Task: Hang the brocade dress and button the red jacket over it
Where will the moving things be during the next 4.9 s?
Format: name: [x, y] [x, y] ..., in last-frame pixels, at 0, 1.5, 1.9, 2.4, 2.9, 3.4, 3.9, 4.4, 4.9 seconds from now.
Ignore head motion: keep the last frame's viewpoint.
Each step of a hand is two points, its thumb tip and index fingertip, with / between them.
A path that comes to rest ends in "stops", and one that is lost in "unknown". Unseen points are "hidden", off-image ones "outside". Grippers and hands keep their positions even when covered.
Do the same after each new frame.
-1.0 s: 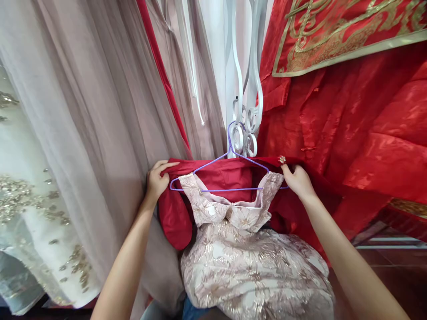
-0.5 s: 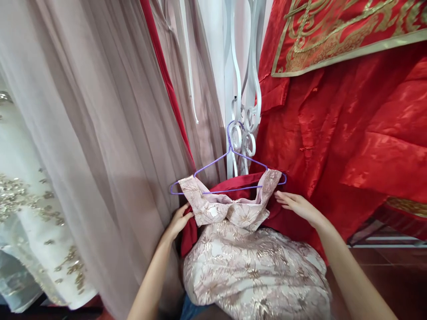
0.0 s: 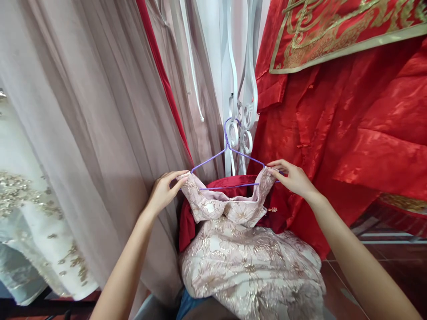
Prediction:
left hand: [187, 179]/[188, 172] [213, 170]/[212, 173] [207, 167]/[207, 171] [203, 168]/[204, 171] [201, 168]/[202, 170] [205, 171]/[204, 174] [209, 174]/[208, 176] [161, 188]/[164, 188] [164, 187]/[166, 187]
right hand: [268, 171]/[267, 166] [304, 184]/[306, 185] [308, 184]/[310, 186] [297, 172]/[295, 172] [304, 181]/[302, 181] [298, 174]/[296, 175] [269, 167]/[267, 167] stops

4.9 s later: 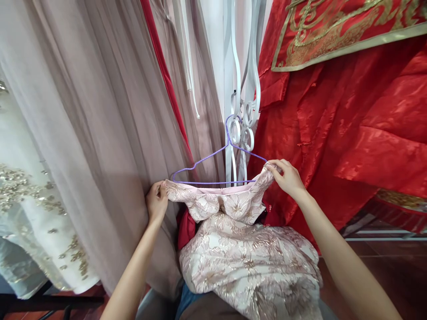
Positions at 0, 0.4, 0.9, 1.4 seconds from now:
left hand: [164, 183]/[166, 183] [168, 173]/[171, 173] [163, 183]/[166, 183] [192, 168]/[194, 169]

